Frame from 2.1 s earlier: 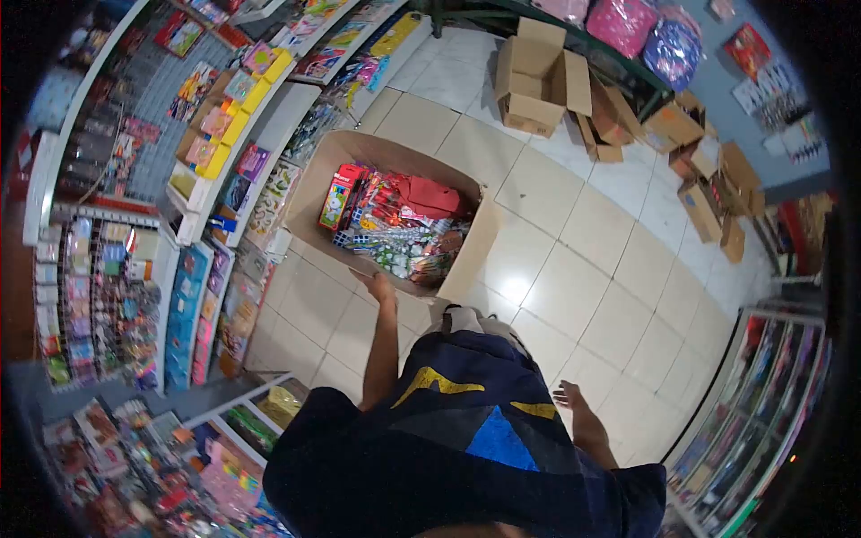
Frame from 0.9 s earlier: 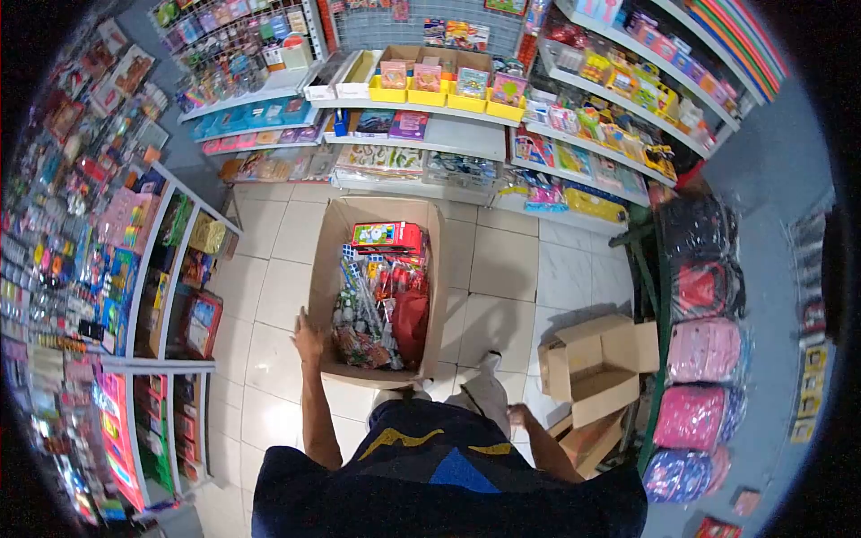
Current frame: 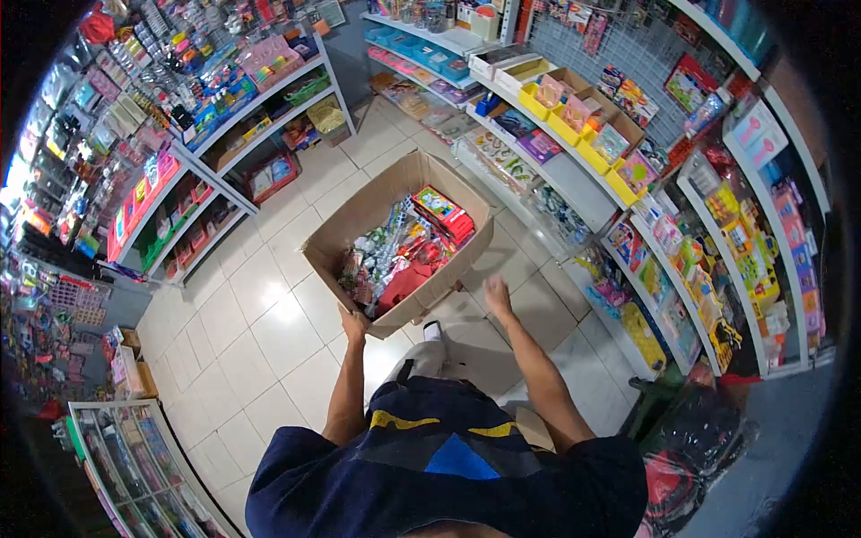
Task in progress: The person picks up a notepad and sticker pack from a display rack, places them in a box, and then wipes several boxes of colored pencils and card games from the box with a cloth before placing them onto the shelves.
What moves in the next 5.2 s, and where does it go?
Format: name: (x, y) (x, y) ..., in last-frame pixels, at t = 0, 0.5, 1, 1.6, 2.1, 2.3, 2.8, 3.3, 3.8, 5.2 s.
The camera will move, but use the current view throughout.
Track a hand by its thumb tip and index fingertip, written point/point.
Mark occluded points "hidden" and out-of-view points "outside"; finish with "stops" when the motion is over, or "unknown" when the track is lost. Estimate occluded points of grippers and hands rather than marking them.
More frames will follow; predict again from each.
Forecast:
large open cardboard box: (400, 243) (401, 247) (401, 244) (397, 174) (400, 149) (397, 151) (398, 151) (390, 143) (361, 129) (365, 131)
red Joyko colored pencil box: (443, 211) (443, 211) (443, 211) (443, 211) (443, 211) (443, 211) (443, 211) (443, 211) (443, 211) (402, 114)
left hand: (354, 309)/(341, 296) (355, 311)/(337, 298) (356, 305)/(341, 291) (353, 206)/(342, 197) (353, 171)/(342, 165) (353, 168)/(343, 163) (354, 161)/(343, 159) (347, 155)/(336, 155) (319, 141)/(311, 140) (319, 137)/(310, 135)
right hand: (484, 282)/(491, 278) (473, 225)/(476, 209) (483, 222)/(489, 197) (467, 145)/(468, 127) (458, 106)/(461, 92) (460, 101)/(468, 92) (460, 100)/(465, 100) (455, 98)/(459, 99) (420, 88)/(422, 88) (402, 94)/(395, 105)

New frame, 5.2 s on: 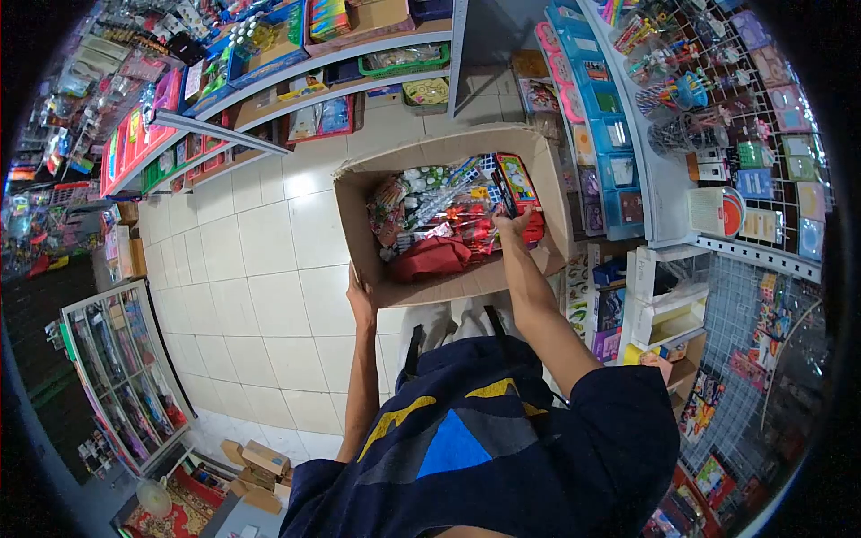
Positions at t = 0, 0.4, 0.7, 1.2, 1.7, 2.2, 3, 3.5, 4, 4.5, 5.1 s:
red cloth: (429, 258) (429, 258) (429, 258) (429, 258) (429, 258) (429, 258) (429, 258) (430, 261) (431, 264) (446, 228) (473, 213)
red Joyko colored pencil box: (518, 188) (474, 213) (451, 226) (479, 237) (501, 255) (537, 262) (551, 331) (431, 253) (388, 279) (421, 138) (438, 213)
red Joyko colored pencil box: hidden hidden hidden (482, 173) (503, 227) (564, 247) (586, 311) (407, 235) (342, 287) (375, 197) (409, 212)
bunch of red colored pencil boxes: (503, 188) (479, 197) (431, 212) (444, 209) (489, 242) (501, 246) (531, 222) (531, 256) stops
left hand: (365, 279)/(354, 260) (367, 273)/(346, 256) (394, 240)/(381, 220) (452, 223)/(469, 222) (486, 255)/(492, 245) (483, 237)/(479, 224) (514, 232)/(504, 225) (438, 274)/(438, 264) (374, 306)/(376, 293) (429, 246)/(419, 213) (463, 263)/(438, 239)
right hand: (533, 204)/(514, 205) (492, 223)/(493, 221) (476, 215)/(480, 195) (480, 220)/(497, 202) (529, 251)/(533, 242) (582, 272)/(578, 261) (599, 335)/(598, 326) (484, 226)/(481, 217) (443, 262)/(438, 253) (436, 262)/(442, 229) (470, 243)/(473, 226)

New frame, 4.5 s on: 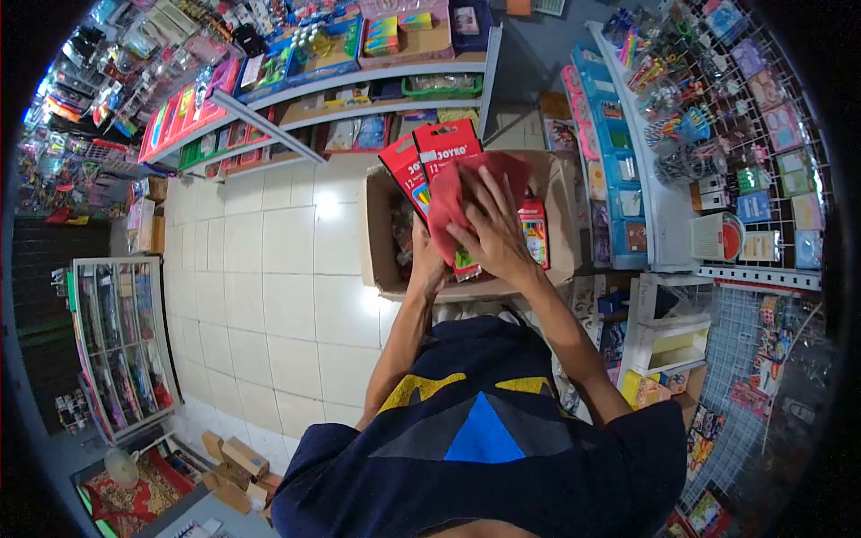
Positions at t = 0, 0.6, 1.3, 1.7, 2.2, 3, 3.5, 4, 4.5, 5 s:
red cloth: (464, 195) (486, 163) (582, 157) (504, 195) (514, 154) (524, 313) (527, 309) (524, 299) (564, 282) (542, 309)
red Joyko colored pencil box: (449, 155) (461, 226) (484, 203) (483, 244) (481, 214) (461, 203) (467, 198) (481, 186) (504, 214) (458, 213)
red Joyko colored pencil box: (408, 172) (436, 177) (449, 194) (440, 207) (423, 220) (399, 196) (400, 188) (413, 173) (448, 204) (408, 213)
left hand: (448, 218)/(442, 193) (475, 224)/(456, 205) (471, 238)/(451, 215) (461, 242)/(443, 220) (455, 253)/(435, 231) (425, 210)/(435, 194) (441, 207)/(443, 194) (457, 199)/(452, 186) (437, 207)/(443, 195) (438, 210)/(457, 197)
right hand: (452, 225)/(461, 200) (482, 192)/(485, 177) (625, 150)/(600, 127) (531, 182)/(532, 166) (520, 213)/(511, 187) (492, 284)/(514, 219) (500, 283)/(519, 225) (501, 284)/(532, 221) (542, 265)/(546, 240) (523, 282)/(518, 243)

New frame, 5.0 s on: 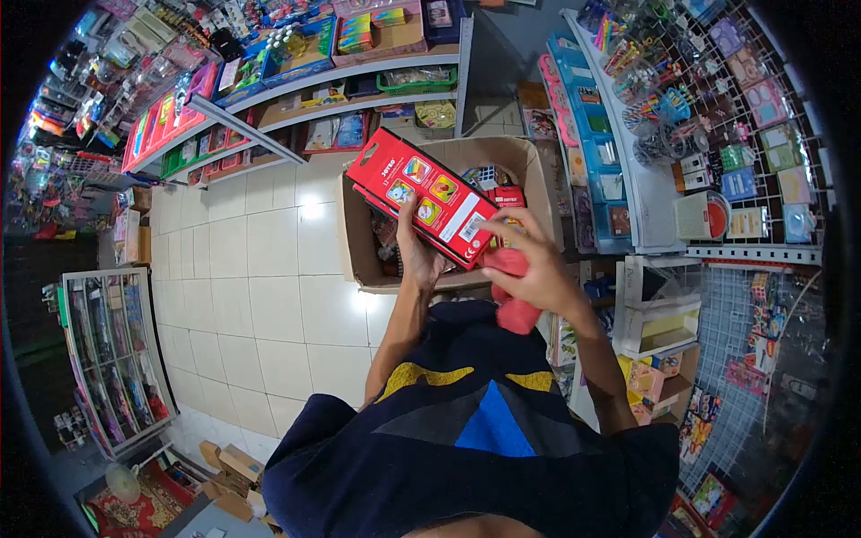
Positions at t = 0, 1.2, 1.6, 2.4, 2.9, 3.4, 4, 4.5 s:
red cloth: (514, 289) (514, 285) (536, 271) (541, 204) (481, 179) (542, 198) (451, 264) (452, 233)
red Joyko colored pencil box: (425, 198) (434, 212) (485, 180) (482, 199) (452, 166) (424, 166) (422, 170) (399, 209)
red Joyko colored pencil box: (377, 202) (383, 199) (400, 227) (431, 195) (458, 200) (434, 198) (384, 193) (363, 226)
left hand: (407, 197)/(427, 183) (403, 207)/(418, 200) (378, 214)/(403, 202) (439, 207)/(445, 201) (461, 238)/(459, 212) (438, 223)/(433, 203) (340, 195)/(373, 179) (324, 223)/(357, 209)
right hand: (496, 264)/(487, 223) (472, 252)/(483, 226) (533, 227)/(540, 218) (561, 206)/(566, 173) (488, 222)/(481, 186) (582, 167)/(573, 142) (512, 239)/(506, 227) (462, 247)/(470, 226)

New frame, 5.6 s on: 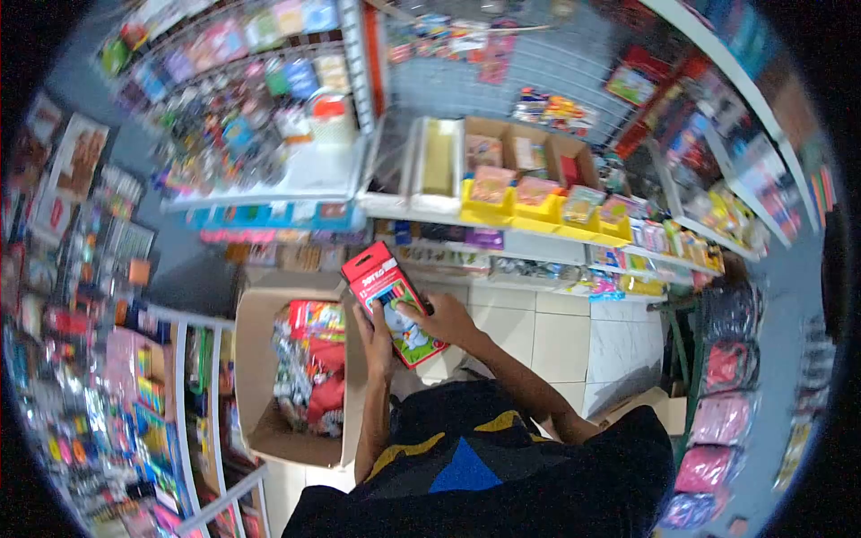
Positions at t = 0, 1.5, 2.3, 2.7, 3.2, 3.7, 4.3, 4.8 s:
red Joyko colored pencil box: (396, 305) (551, 214) (623, 150) (640, 109) (635, 107) (634, 107) (606, 78) (593, 69)
left hand: (373, 304)/(372, 295) (539, 195)/(540, 196) (533, 155)/(535, 156) (532, 161)/(534, 163) (527, 162)/(529, 165) (528, 160)/(535, 164) (518, 166)/(520, 167) (539, 157)/(537, 157)
right hand: (404, 309)/(416, 307) (569, 210)/(567, 202) (632, 150)/(643, 133) (650, 109)/(657, 96) (644, 106)/(653, 94) (643, 106)/(652, 94) (613, 75)/(624, 65) (599, 100)/(604, 89)

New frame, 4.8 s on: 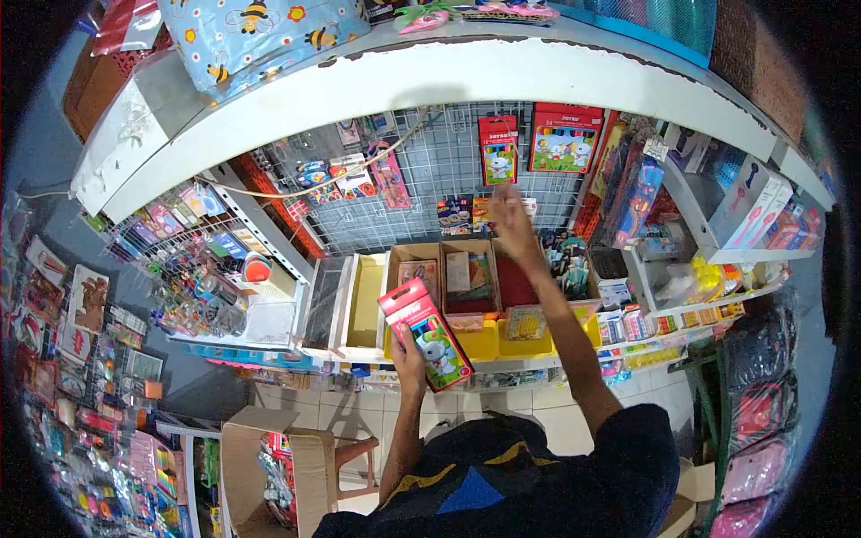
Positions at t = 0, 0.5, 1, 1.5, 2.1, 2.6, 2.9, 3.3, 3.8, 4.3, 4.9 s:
red Joyko colored pencil box: (426, 335) (467, 261) (466, 193) (458, 158) (461, 160) (461, 160) (461, 160) (461, 160) (461, 160) (461, 160) hidden
bunch of red colored pencil boxes: (277, 445) (277, 445) (277, 445) (277, 445) (277, 445) (277, 445) (280, 449) (287, 444) (237, 478) outside outside
left hand: (403, 327)/(412, 319) (436, 301)/(424, 291) (392, 405)/(391, 405) (406, 424)/(401, 421) (389, 484)/(383, 483) (319, 537)/outside outside outside (245, 512)/(252, 508) outside outside
right hand: (492, 212)/(502, 190) (474, 255)/(479, 219) (467, 182)/(477, 149) (466, 152)/(473, 130) (398, 375)/(397, 358) (294, 469)/(287, 467) (289, 456)/(277, 439) (300, 458)/(281, 434) (256, 493)/(240, 470) (284, 483)/(276, 472) (271, 492)/(277, 491)

